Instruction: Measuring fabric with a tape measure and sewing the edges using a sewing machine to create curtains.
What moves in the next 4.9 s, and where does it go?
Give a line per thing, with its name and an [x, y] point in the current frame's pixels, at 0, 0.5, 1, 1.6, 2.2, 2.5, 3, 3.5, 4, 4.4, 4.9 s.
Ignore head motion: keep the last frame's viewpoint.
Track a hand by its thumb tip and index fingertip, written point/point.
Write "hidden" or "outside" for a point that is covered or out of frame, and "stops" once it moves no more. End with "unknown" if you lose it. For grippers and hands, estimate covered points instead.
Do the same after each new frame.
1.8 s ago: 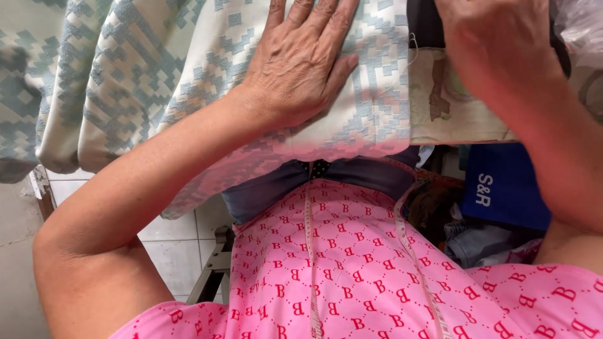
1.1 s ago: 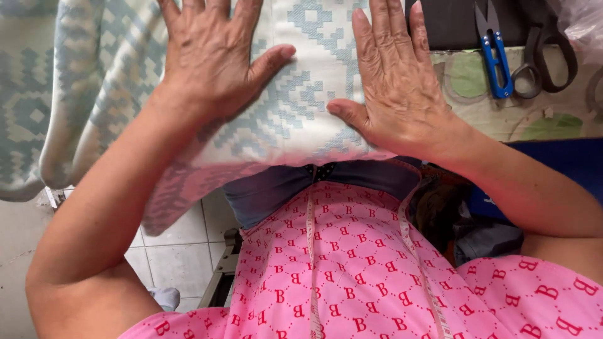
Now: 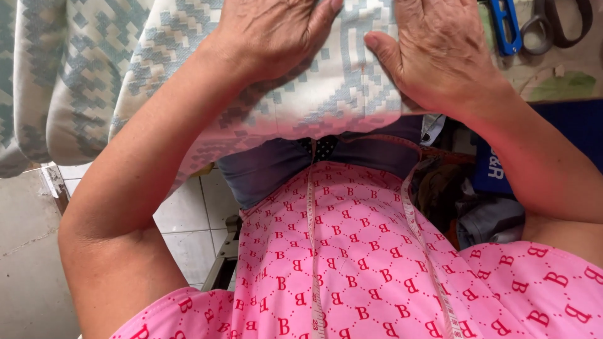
pink tape measure: [412, 217] [419, 220] [401, 157] [422, 114] [318, 215] [358, 217] [407, 191] [389, 162] [375, 142] [397, 139] [394, 122]

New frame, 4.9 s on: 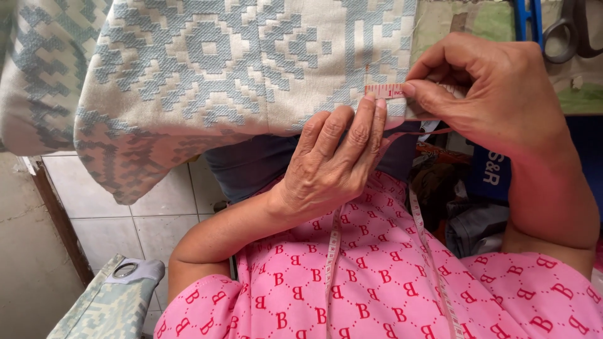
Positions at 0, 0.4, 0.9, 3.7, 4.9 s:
pink tape measure: [396, 135] [400, 134] [411, 134] [413, 138] [424, 133]
left hand: [392, 138]/[382, 104] [397, 135]/[385, 104] [354, 64]/[360, 33] [355, 6]/outside [378, 26]/[397, 7]
right hand: [404, 85]/[413, 84] [424, 81]/[421, 84] [453, 15]/[453, 14] outside outside

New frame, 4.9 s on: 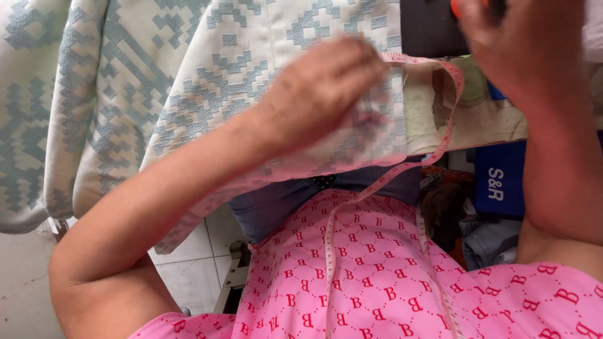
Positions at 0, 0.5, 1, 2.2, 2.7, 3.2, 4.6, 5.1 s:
white and blue patterned curtain fabric: [193, 94] [185, 82] [187, 71] [191, 68] [191, 74] [194, 71] [196, 67] [192, 52]
pink tape measure: [424, 163] [323, 231] stops
green guide strip: hidden hidden hidden [377, 8] [370, 11] [369, 13] [372, 5] outside
round red-orange disc: [458, 8] hidden hidden outside stops
left hand: [373, 86]/[386, 73] [353, 30]/[356, 10] [352, 21]/[360, 4] [353, 23]/[354, 12] [350, 22]/[345, 20] [351, 27]/[348, 22] [351, 45]/[359, 38] [350, 9]/[355, 3]
right hand: outside/[522, 7] outside unknown

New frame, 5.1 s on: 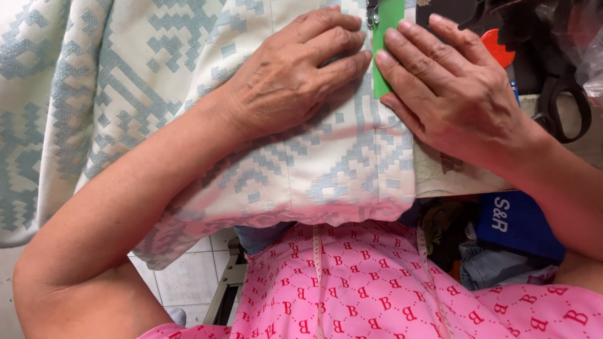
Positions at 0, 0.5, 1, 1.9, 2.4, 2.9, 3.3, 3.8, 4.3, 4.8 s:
white and blue patterned curtain fabric: [193, 89] [181, 83] [196, 121] [192, 131] [185, 94] [183, 92] [185, 94] [182, 99] [161, 141] [161, 139]
green guide strip: [384, 28] [382, 55] [374, 53] [375, 32] [387, 30] [388, 33] [388, 35] [383, 40] [367, 7] [383, 0]
left hand: [362, 65]/[368, 57] [355, 50]/[355, 43] [357, 101]/[367, 69] [360, 118]/[364, 100] [341, 65]/[351, 6] [342, 66]/[353, 9] [341, 63]/[350, 10] [348, 70]/[351, 54] [378, 146]/[363, 61] [376, 125]/[374, 57]
right hand: [376, 89]/[375, 58] [381, 77]/[378, 32] [380, 69]/[377, 36] [387, 64]/[377, 49] [392, 69]/[382, 53] [392, 67]/[385, 56] [389, 62]/[387, 51] [390, 62]/[385, 53] [377, 71]/[370, 58] [397, 63]/[381, 47]

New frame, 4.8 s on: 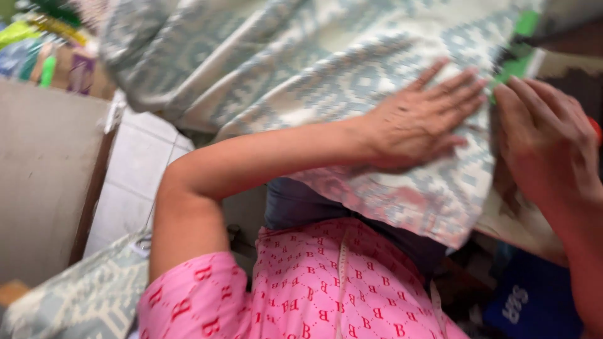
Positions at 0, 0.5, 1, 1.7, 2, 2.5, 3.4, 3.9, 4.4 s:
white and blue patterned curtain fabric: [301, 80] [331, 78] [340, 80] [344, 85] [350, 85] [344, 90] [348, 88] [352, 82] [353, 80]
green guide strip: [516, 55] [513, 66] [509, 88] [501, 92] [499, 95] [495, 96] [495, 95] [499, 93] [501, 93]
left hand: [467, 143]/[488, 93] [470, 114]/[491, 92] [467, 112]/[490, 91] [464, 111]/[485, 94] [466, 123]/[483, 112] [465, 129]/[476, 121] [462, 122]/[473, 116] [470, 121]/[476, 116] [472, 123]/[479, 119]
right hand: [504, 105]/[497, 88] [506, 97]/[501, 84] [507, 126]/[500, 112] [494, 134]/[484, 118] [487, 134]/[482, 118] [487, 135]/[480, 121] [482, 134]/[477, 121] [474, 138]/[479, 119] [475, 136]/[480, 120]

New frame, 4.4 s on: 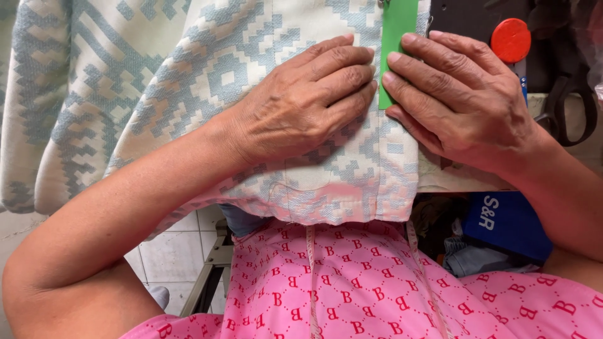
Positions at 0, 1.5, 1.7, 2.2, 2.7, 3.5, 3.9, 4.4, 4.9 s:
white and blue patterned curtain fabric: [203, 94] [180, 60] [182, 60] [187, 55] [187, 49] [181, 51] [176, 50] [176, 55] [168, 56]
green guide strip: [397, 38] [384, 8] [387, 3] outside outside [396, 26] [395, 25] stops
left hand: [368, 100]/[377, 89] [371, 34]/[370, 31] [375, 24]/[370, 25] [377, 28]/[373, 25] [375, 28]/[375, 24] [358, 24]/[354, 30] [358, 21]/[360, 23] [346, 27]/[355, 24] [351, 26]/[352, 24]
right hand: [384, 104]/[384, 81] [386, 51]/[379, 22] [388, 44]/[384, 14] [402, 40]/[386, 27] [406, 41]/[390, 28] [409, 39]/[400, 23] [425, 34]/[406, 16] [419, 35]/[405, 15] [418, 30]/[417, 32]

